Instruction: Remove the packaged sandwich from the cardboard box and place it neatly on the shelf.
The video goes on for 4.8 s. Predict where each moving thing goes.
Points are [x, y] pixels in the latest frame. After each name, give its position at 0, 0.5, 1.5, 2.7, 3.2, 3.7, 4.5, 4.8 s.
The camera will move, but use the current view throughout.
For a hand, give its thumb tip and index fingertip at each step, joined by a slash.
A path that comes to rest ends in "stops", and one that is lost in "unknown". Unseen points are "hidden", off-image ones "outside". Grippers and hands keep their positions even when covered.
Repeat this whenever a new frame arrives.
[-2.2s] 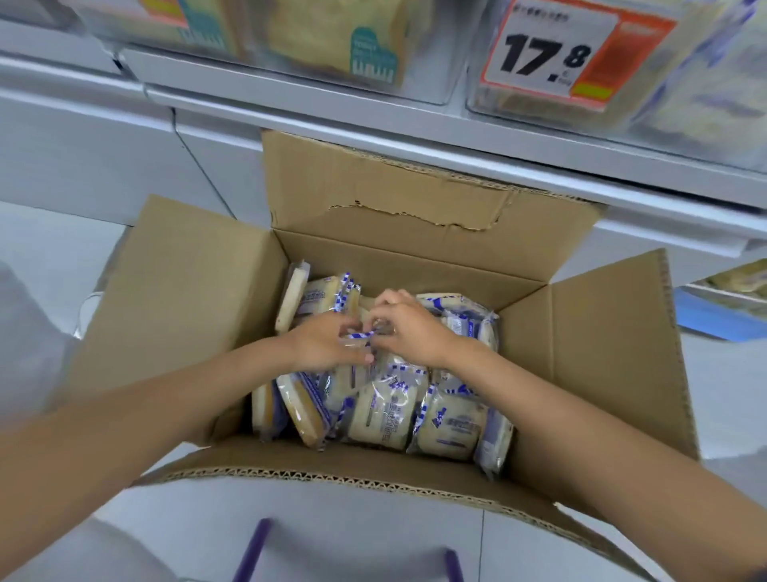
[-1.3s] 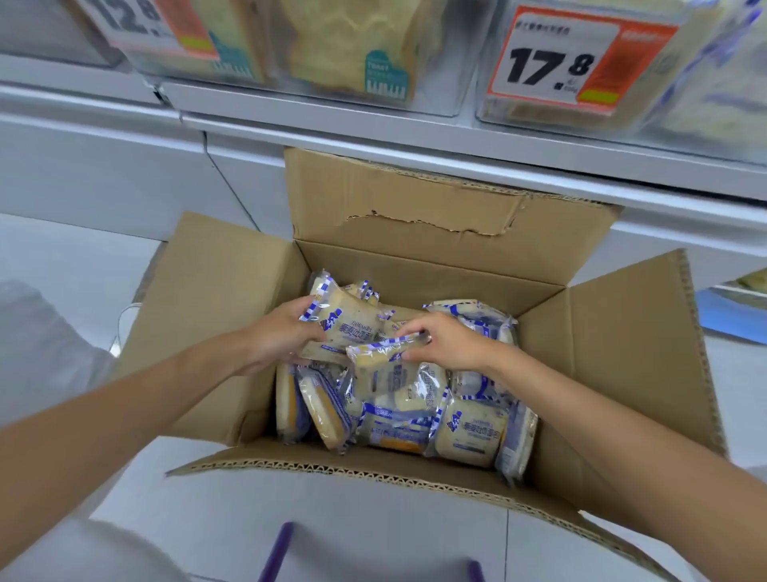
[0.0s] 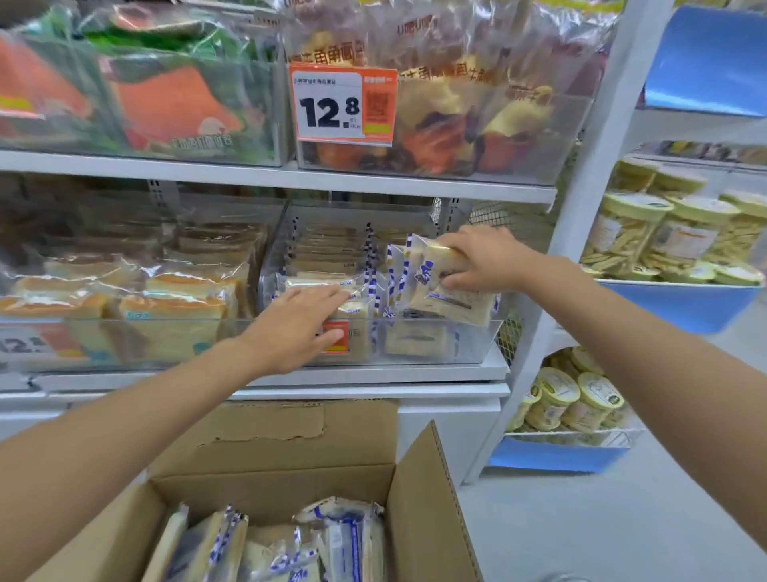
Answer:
blue-and-white wrapped sandwich: [449, 283] [438, 283] [423, 316] [418, 331] stops
left hand: [344, 329]/[351, 289] [346, 334]/[352, 287] [406, 295]/[400, 289] [390, 288]/[392, 267] [376, 285]/[377, 262] [363, 292]/[366, 268] [220, 504]/[216, 509] [194, 558]/[195, 561]
right hand: [438, 283]/[431, 252] [427, 282]/[416, 243] [431, 276]/[441, 277] [399, 286]/[402, 268] [398, 290]/[409, 259] [382, 296]/[385, 271] [299, 500]/[303, 488] [286, 576]/[286, 550]

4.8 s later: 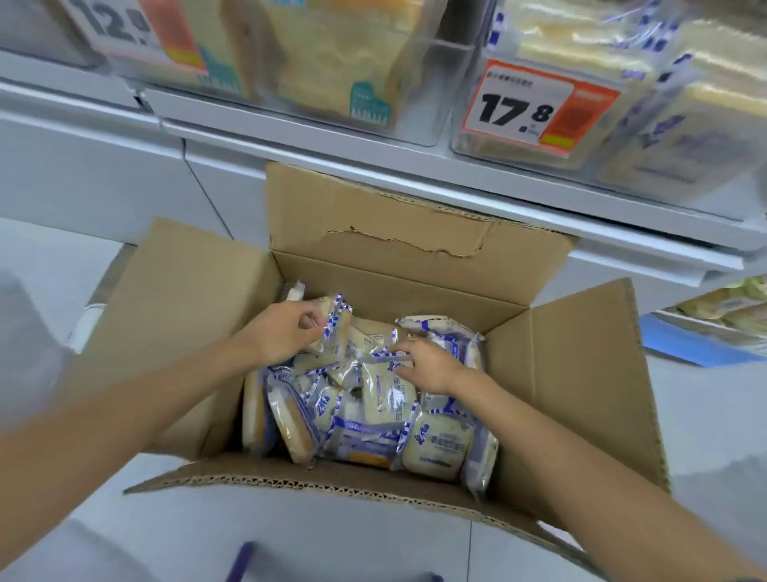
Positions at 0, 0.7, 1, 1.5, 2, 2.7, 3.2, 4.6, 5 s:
blue-and-white wrapped sandwich: [386, 390] [359, 324] [288, 331] [249, 317] [385, 321] outside outside outside hidden
blue-and-white wrapped sandwich: [291, 420] [291, 420] [291, 420] [309, 408] [411, 323] outside outside hidden hidden
left hand: [320, 333]/[322, 337] [345, 334]/[340, 320] [280, 324]/[282, 321] [241, 316]/[244, 307] [384, 313]/[385, 295] [709, 80]/outside [712, 55]/[718, 7] [735, 56]/outside [738, 50]/outside
right hand: [395, 368]/[392, 346] [363, 347]/[387, 295] [327, 372]/[349, 313] [301, 424]/[307, 402] [402, 304]/[388, 279] outside outside outside outside

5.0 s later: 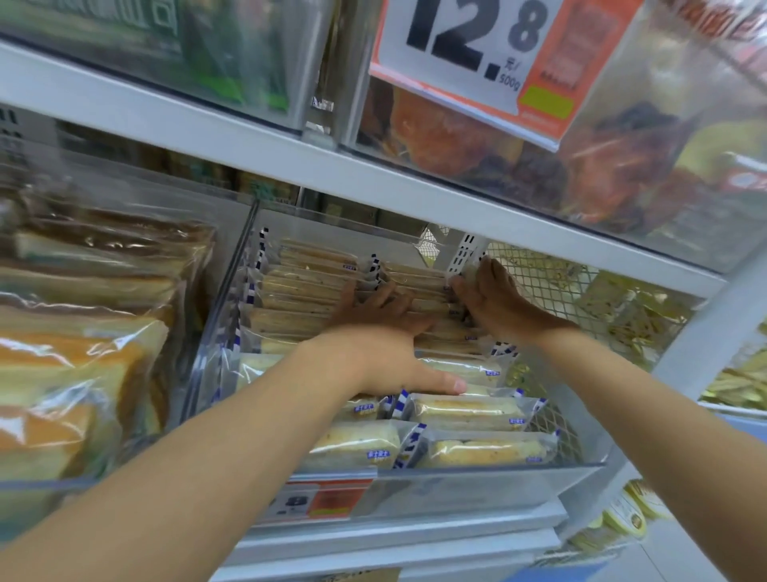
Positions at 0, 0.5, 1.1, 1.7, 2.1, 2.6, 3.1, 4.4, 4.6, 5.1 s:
blue-and-white wrapped sandwich: outside outside outside outside outside outside outside hidden hidden [682, 404]
blue-and-white wrapped sandwich: hidden hidden hidden hidden hidden outside outside outside outside [605, 365]
left hand: [466, 384]/[443, 314] [462, 384]/[414, 296] [378, 365]/[364, 344] outside outside outside outside outside outside/[470, 385] [479, 415]/[449, 342]
right hand: [457, 278]/[475, 271] [432, 294]/[449, 279] [444, 336]/[440, 326] outside outside outside outside outside outside/[567, 536] [584, 365]/[609, 332]

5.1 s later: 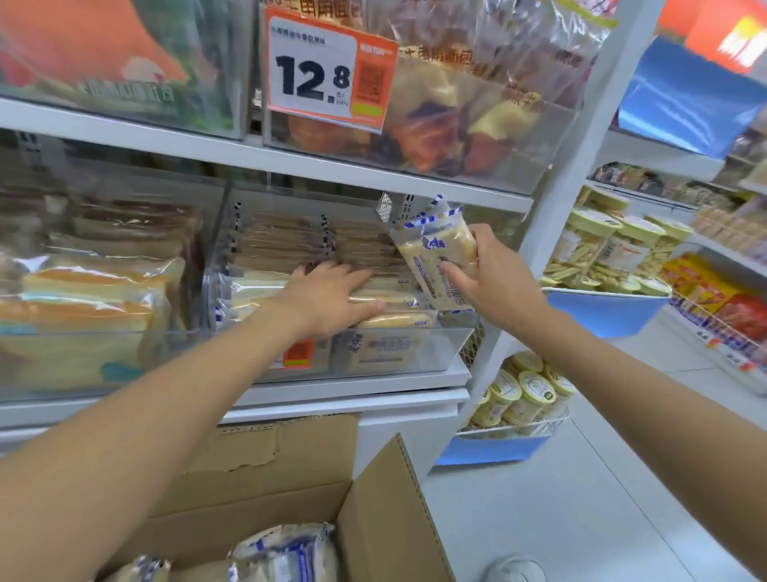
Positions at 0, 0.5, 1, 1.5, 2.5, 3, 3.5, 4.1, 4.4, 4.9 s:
blue-and-white wrapped sandwich: [437, 254] [441, 276] hidden hidden hidden hidden hidden hidden hidden hidden
blue-and-white wrapped sandwich: [443, 257] [450, 282] hidden hidden hidden hidden hidden hidden hidden [438, 303]
blue-and-white wrapped sandwich: hidden hidden hidden hidden outside outside outside outside outside [237, 476]
blue-and-white wrapped sandwich: hidden hidden hidden hidden outside outside outside outside outside [208, 520]
left hand: [385, 302]/[373, 266] [385, 303]/[373, 266] [385, 303]/[368, 262] [390, 313]/[368, 266] outside outside outside outside outside [201, 489]/[190, 482]
right hand: [441, 262]/[459, 242] [425, 275]/[453, 238] [394, 268]/[414, 252] [397, 270]/[411, 245] outside outside outside/[188, 562] outside [255, 572]/[229, 559] [235, 482]/[271, 426]

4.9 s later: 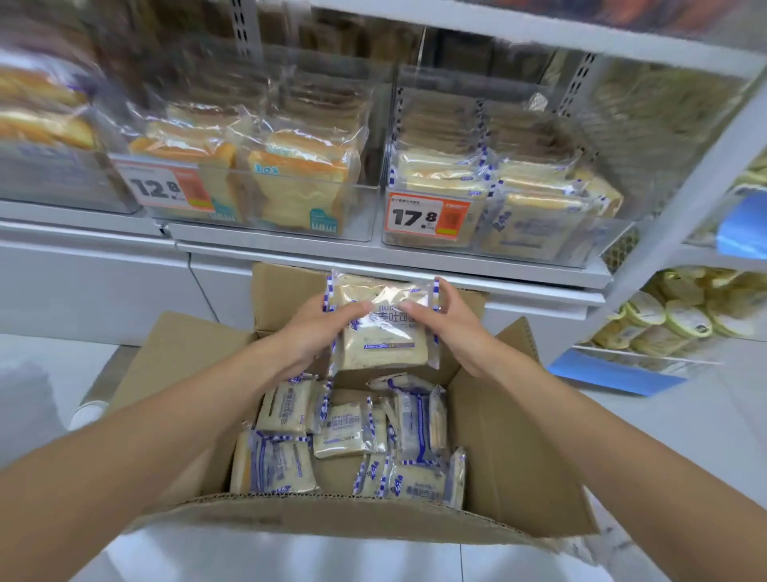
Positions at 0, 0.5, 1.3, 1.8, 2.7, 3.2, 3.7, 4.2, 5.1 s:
blue-and-white wrapped sandwich: [381, 326] [481, 153] [445, 70] [442, 68] [439, 68] hidden hidden hidden hidden
blue-and-white wrapped sandwich: [383, 322] [490, 137] [443, 67] [438, 69] [434, 70] stops
blue-and-white wrapped sandwich: [401, 384] [401, 384] [401, 384] [401, 384] [401, 384] [401, 384] [390, 381] [344, 396] [307, 412]
blue-and-white wrapped sandwich: [416, 424] [416, 424] [416, 424] [416, 424] [416, 424] [416, 424] [416, 424] [416, 424] [385, 424]
left hand: [374, 307]/[364, 305] [392, 112]/[379, 104] [409, 133]/[398, 94] [407, 132]/[399, 97] [408, 133]/[397, 96] [411, 151]/[397, 144] [318, 376]/[312, 378] [334, 375]/[331, 398] [303, 402]/[305, 395]
right hand: [398, 307]/[418, 283] [485, 144]/[494, 137] [449, 67]/[465, 59] [433, 94]/[482, 29] [431, 110]/[453, 43] [444, 154]/[440, 149] [395, 386]/[388, 364] [363, 404]/[356, 383] [379, 457]/[380, 419]

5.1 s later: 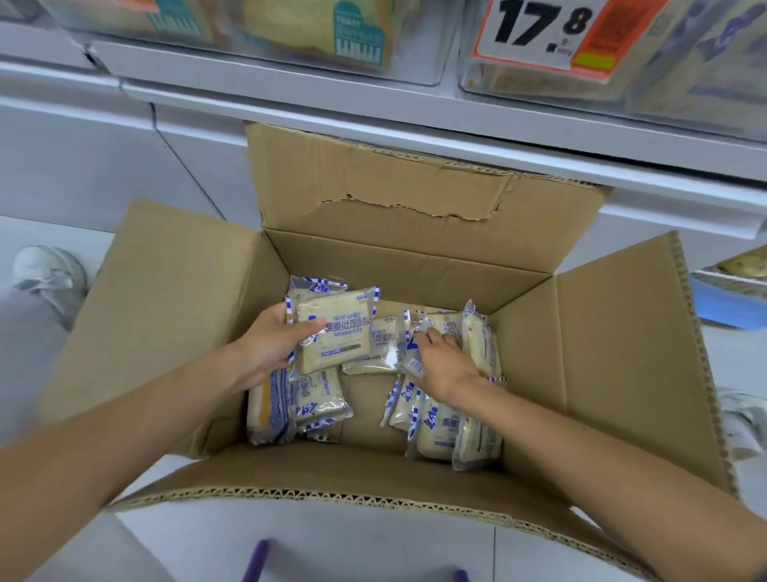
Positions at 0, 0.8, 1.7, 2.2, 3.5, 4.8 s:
blue-and-white wrapped sandwich: [333, 329] [340, 279] [406, 235] outside outside hidden
blue-and-white wrapped sandwich: [425, 348] [409, 325] [412, 224] outside outside outside
left hand: [327, 322]/[330, 313] [354, 238]/[359, 270] [405, 215]/[373, 213] outside outside [446, 130]/[423, 131]
right hand: [417, 383]/[419, 339] [408, 290]/[404, 266] [423, 248]/[417, 203] outside outside [550, 83]/[538, 77]

